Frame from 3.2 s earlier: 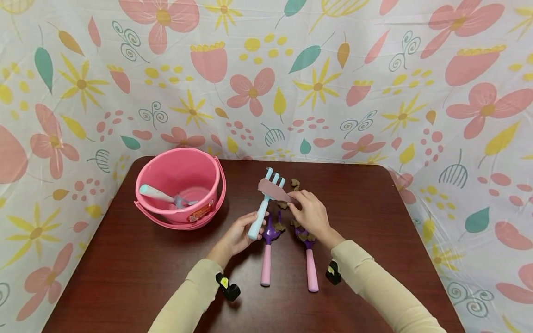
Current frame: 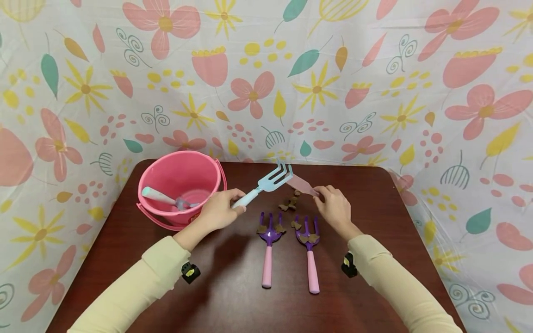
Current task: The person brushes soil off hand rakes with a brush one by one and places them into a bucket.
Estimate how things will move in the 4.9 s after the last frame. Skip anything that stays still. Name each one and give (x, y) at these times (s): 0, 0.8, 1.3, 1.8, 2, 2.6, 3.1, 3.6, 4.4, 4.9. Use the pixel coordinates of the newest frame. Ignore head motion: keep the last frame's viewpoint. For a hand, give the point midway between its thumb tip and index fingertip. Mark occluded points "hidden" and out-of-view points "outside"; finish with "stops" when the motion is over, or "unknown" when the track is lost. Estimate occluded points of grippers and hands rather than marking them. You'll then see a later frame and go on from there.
light blue hand rake: (256, 191) (233, 177) (208, 172) (180, 173) (172, 176) (173, 183) (176, 187) (176, 191) (173, 198) (167, 201)
left hand: (255, 204) (227, 183) (202, 179) (172, 180) (164, 182) (166, 187) (170, 187) (174, 190) (182, 195) (179, 184)

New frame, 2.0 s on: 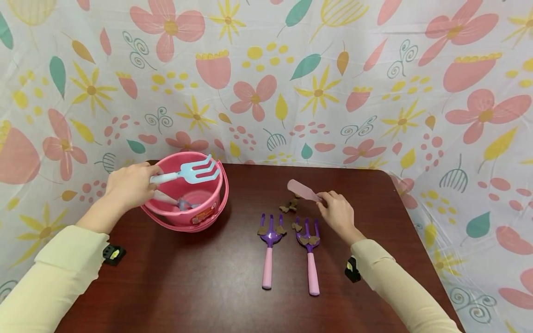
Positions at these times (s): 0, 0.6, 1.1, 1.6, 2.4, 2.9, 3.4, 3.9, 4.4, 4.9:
light blue hand rake: (176, 176) (176, 183) (179, 187) (179, 191) (176, 198) (171, 201) stops
left hand: (167, 182) (169, 187) (173, 187) (177, 190) (184, 195) (182, 184) (202, 184) (227, 192) (253, 207) (265, 227)

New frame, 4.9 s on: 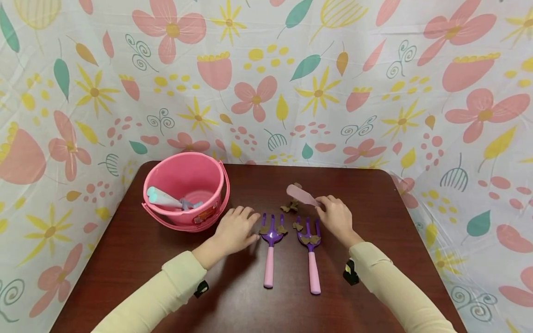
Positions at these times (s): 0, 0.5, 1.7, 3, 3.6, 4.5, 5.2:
pink brush: (306, 197) (307, 197) (306, 200) (306, 199) (294, 197) (273, 198) (276, 198)
purple hand rake with pink handle: (271, 249) (271, 249) (269, 248) (254, 232) (254, 220) (259, 213) (260, 213)
left hand: (266, 227) (276, 243) (274, 259) (255, 239) (254, 227) (260, 219) (261, 220)
right hand: (325, 204) (325, 204) (324, 207) (324, 206) (313, 203) (293, 203) (295, 202)

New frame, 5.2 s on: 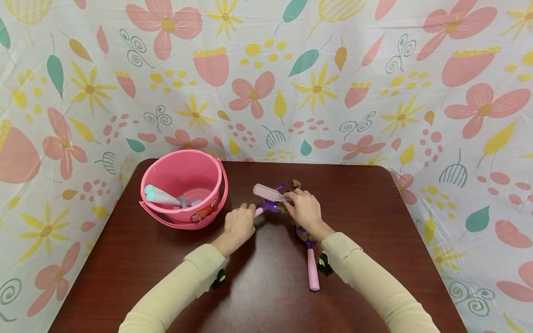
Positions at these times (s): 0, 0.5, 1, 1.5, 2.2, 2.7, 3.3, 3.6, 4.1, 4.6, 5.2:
pink brush: (274, 195) (278, 194) (280, 195) (287, 197) (275, 194) (278, 193) (285, 190) (286, 189) (277, 193) (284, 191) (285, 189)
purple hand rake with pink handle: (259, 211) (258, 211) (256, 211) (250, 211) (252, 209) (252, 209) (249, 209) (248, 209) (253, 209) (249, 208) (248, 209)
right hand: (293, 199) (298, 199) (299, 200) (305, 200) (295, 199) (297, 199) (303, 195) (304, 195) (295, 198) (302, 195) (303, 195)

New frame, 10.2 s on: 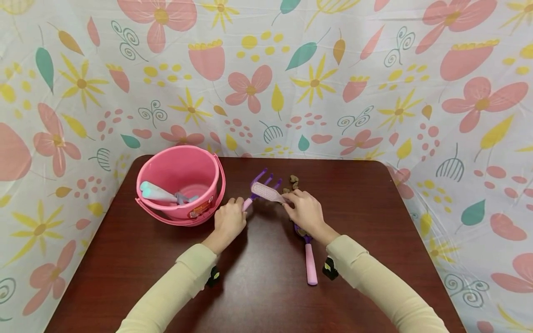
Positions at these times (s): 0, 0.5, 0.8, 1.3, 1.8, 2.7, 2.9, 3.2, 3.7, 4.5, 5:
pink brush: (273, 195) (277, 198) (280, 198) (292, 198) (285, 194) (272, 199) (272, 199) (274, 199) (280, 196) (294, 185) (296, 185)
right hand: (292, 201) (296, 203) (299, 204) (311, 203) (303, 200) (291, 204) (291, 205) (292, 205) (299, 202) (311, 193) (314, 193)

